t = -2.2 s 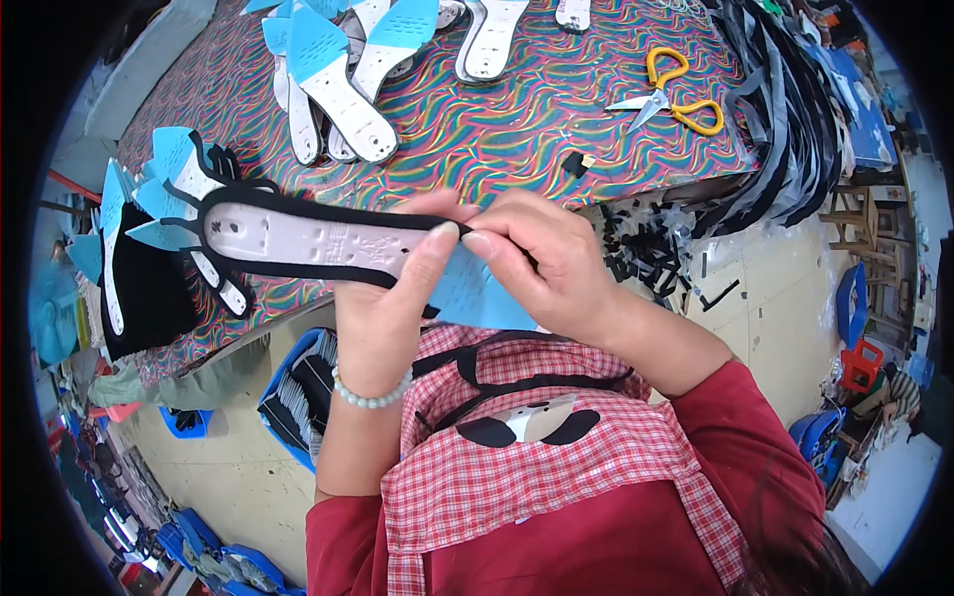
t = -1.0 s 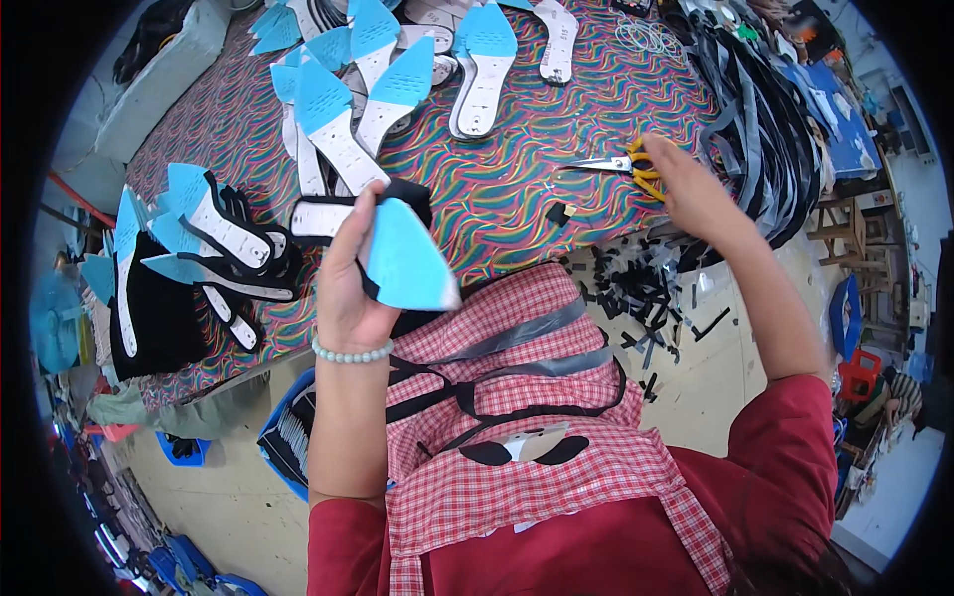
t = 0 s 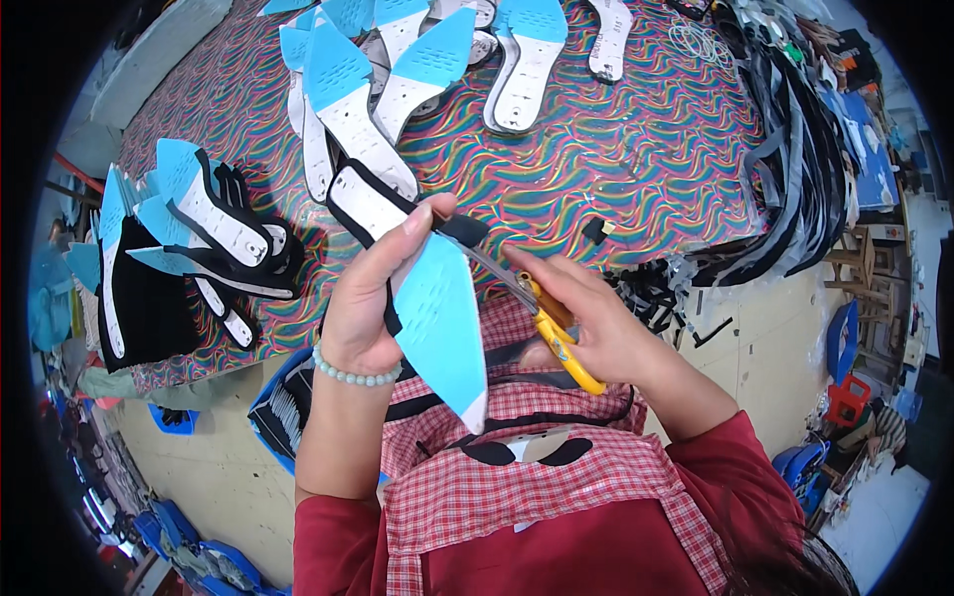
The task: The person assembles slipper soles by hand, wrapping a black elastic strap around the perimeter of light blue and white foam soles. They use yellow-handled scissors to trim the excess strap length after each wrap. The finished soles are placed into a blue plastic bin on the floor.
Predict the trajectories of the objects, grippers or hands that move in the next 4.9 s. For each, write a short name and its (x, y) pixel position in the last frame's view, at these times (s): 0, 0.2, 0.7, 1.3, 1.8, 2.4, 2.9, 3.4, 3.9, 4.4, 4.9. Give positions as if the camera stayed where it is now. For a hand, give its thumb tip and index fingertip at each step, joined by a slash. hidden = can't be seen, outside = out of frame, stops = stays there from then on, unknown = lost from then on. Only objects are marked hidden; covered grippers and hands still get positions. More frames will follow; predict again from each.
blue and white foam sole: (417, 276) (421, 254) (431, 304) (225, 341) (190, 234) stops
blue and white foam sole: (349, 112) (349, 112) (349, 112) (349, 112) (347, 117) (190, 274) (393, 305) (410, 346) (339, 380) (358, 322) (417, 236)
yellow-handled scissors: (537, 305) (599, 288) (677, 136) stops
black elastic strap: (464, 229) (414, 273) (414, 273) (414, 273) (414, 273) (460, 265) (479, 318) (479, 323) (446, 321) (449, 318) (486, 314)
left hand: (410, 214)/(446, 200) (419, 204)/(449, 199) (402, 270)/(437, 211) (319, 423)/(299, 329) (350, 78)/(301, 56) (137, 222)/(173, 168) (393, 286)/(392, 261) (437, 343)/(423, 302) (318, 410)/(382, 239) (379, 307)/(400, 216) (456, 261)/(458, 225)
right hand: (520, 369)/(514, 250) (580, 289)/(587, 210) (505, 302)/(519, 301) (524, 196)/(511, 189) (552, 184)/(544, 190) (547, 210)/(537, 185) (454, 288)/(452, 265) (475, 321)/(491, 290) (491, 354)/(449, 322) (473, 363)/(463, 352) (495, 290)/(505, 268)

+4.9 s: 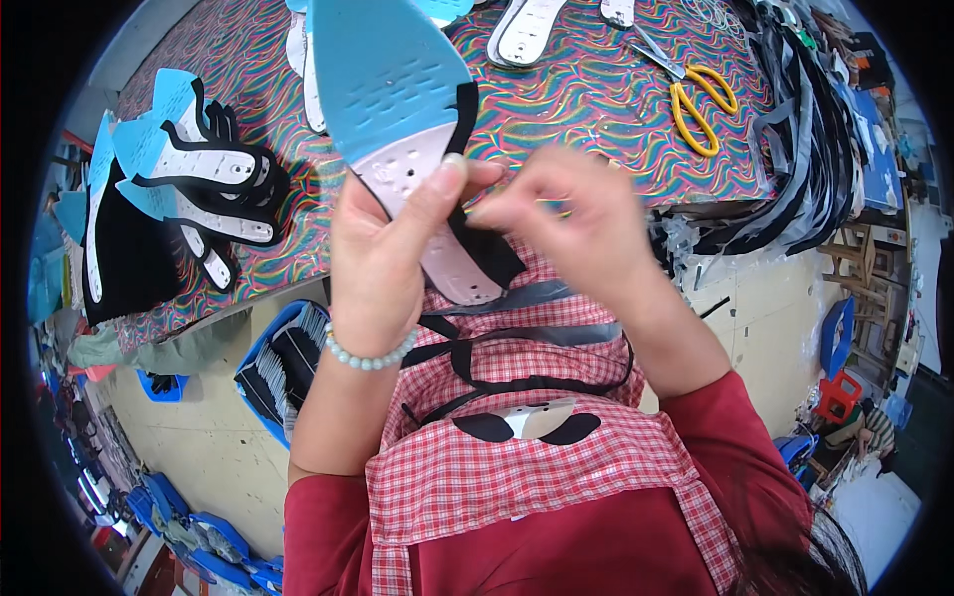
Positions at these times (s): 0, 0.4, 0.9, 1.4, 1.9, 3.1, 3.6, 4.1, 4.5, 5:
blue and white foam sole: (410, 149) (326, 153) (272, 237) (434, 248) (400, 274) (310, 221) (368, 183) (402, 192) (377, 218) (400, 151)
yellow-handled scissors: (684, 83) (684, 83) (684, 83) (684, 83) (684, 83) (684, 83) (684, 83) (695, 157) (540, 267) (691, 106)
black elastic strap: (480, 238) (439, 221) (438, 225) (453, 221) (362, 158) (415, 228) (404, 128) (450, 146) (441, 163) (480, 158)
left hand: (451, 167)/(456, 136) (360, 140)/(432, 160) (214, 186)/(261, 193) (430, 252)/(433, 206) (406, 233)/(411, 176) (379, 206)/(390, 185) (356, 124)/(378, 113) (389, 121)/(427, 115) (379, 142)/(431, 125) (472, 130)/(492, 148)
right hand: (493, 204)/(504, 184) (473, 188)/(464, 108) (450, 284)/(452, 222) (502, 262)/(483, 206) (451, 253)/(455, 228) (515, 216)/(500, 191) (705, 122)/(716, 85) (702, 190)/(709, 141) (507, 330)/(509, 199) (650, 143)/(637, 121)

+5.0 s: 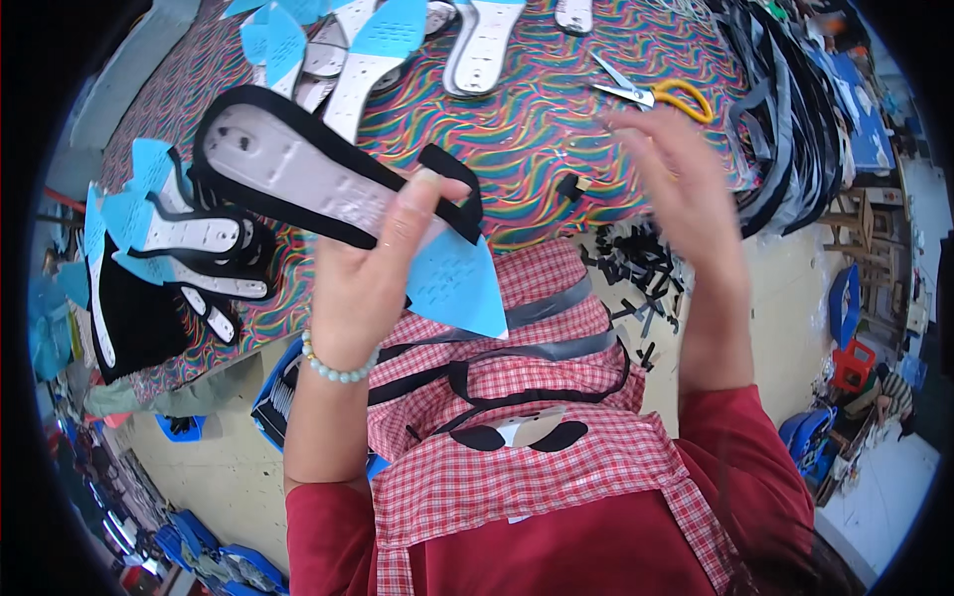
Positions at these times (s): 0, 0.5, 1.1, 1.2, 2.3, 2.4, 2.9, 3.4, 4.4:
blue and white foam sole: (365, 209) (389, 283) (149, 201) (159, 211) stops
black elastic strap: (459, 182) (459, 182) (459, 182) (451, 206) hidden hidden hidden hidden hidden
black elastic strap: (499, 353) (499, 353) (499, 353) (499, 353) (343, 457) (320, 490) (386, 359) (420, 366) (409, 337)
left hand: (427, 181)/(453, 191) (190, 291)/(273, 140) (231, 309)/(215, 218) (212, 269)/(199, 181) (215, 482)/(208, 466) (199, 490)/(201, 471) (382, 443)/(414, 451) (340, 407)/(338, 389) (193, 483)/(188, 478)
right hand: (615, 158)/(601, 136) (484, 276)/(488, 273) (457, 186)/(465, 140) (474, 200)/(479, 178) (516, 408)/(510, 394) (460, 425)/(447, 406) (408, 177)/(387, 133) (421, 223)/(478, 71) (810, 271)/(809, 263)

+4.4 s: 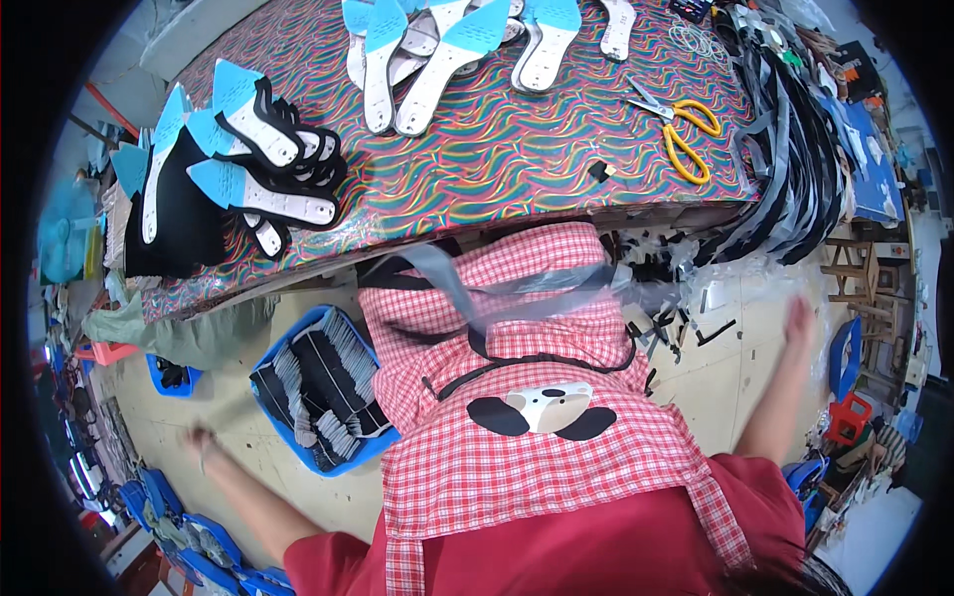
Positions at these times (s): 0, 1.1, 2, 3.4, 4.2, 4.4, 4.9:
blue and white foam sole: (447, 63) (482, 54) (427, 205) (461, 136) (377, 160) (373, 172) (482, 237)
black elastic strap: (447, 283) (593, 140) (521, 185) (534, 174) (514, 155) (512, 159) (515, 184)
left hand: (173, 415)/(169, 408) (491, 36)/(466, 1) (439, 181)/(441, 168) (500, 140)/(487, 120) (373, 112)/(422, 109) (345, 114)/(389, 113) (516, 244)/(509, 214)
right hand: (802, 300)/(802, 294) (574, 131)/(551, 123) (497, 174)/(494, 163) (503, 182)/(521, 170) (513, 196)/(512, 145) (495, 236)/(503, 182) (513, 237)/(493, 177)

